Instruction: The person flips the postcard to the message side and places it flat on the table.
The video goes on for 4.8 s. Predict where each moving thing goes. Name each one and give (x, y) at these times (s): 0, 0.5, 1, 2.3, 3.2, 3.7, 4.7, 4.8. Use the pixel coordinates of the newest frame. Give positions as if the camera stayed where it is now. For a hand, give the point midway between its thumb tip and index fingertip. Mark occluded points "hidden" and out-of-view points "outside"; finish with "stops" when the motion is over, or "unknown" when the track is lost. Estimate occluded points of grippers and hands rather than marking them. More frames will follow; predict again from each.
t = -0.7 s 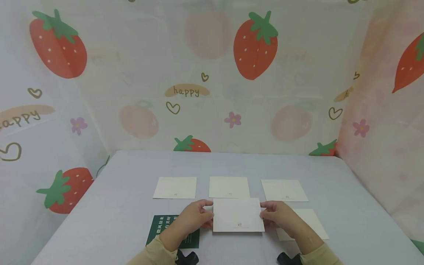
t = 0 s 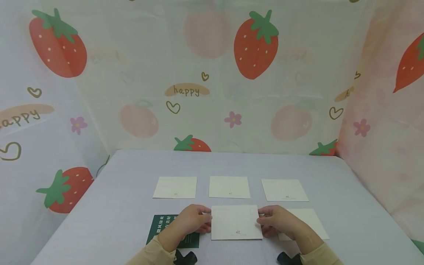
left hand: (210, 209) (209, 210) (208, 209) (181, 200) (157, 204) stops
right hand: (250, 212) (250, 210) (251, 209) (217, 201) (204, 208) (202, 206) (196, 208) (196, 210)

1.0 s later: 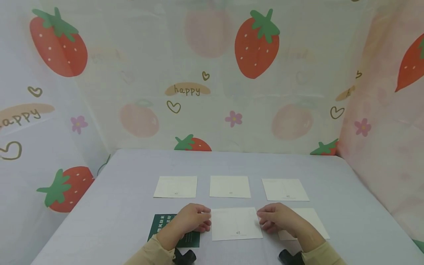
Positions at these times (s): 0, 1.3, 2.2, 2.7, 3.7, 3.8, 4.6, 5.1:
dark green postcard with white back: (175, 230) (175, 230) (175, 230) (175, 230) (176, 227) (176, 227) (177, 226) (178, 221)
left hand: (209, 209) (182, 200) (158, 204) (153, 205) (154, 204) (155, 204) (156, 208) (158, 212)
right hand: (252, 209) (217, 201) (204, 207) (203, 206) (197, 208) (196, 210) (198, 209) (200, 205)

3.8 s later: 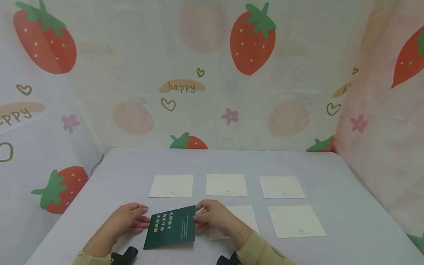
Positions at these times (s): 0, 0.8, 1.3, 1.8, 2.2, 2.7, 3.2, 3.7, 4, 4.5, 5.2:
dark green postcard with white back: (172, 227) (173, 226) (174, 221) (173, 214) (173, 211) (174, 208) (173, 206) (176, 207) (176, 207) (177, 206) (174, 210)
left hand: (150, 204) (152, 208) (154, 212) (152, 208) (152, 204) (152, 202) stops
right hand: (192, 210) (194, 209) (196, 205) (196, 206) (196, 202) (197, 200) stops

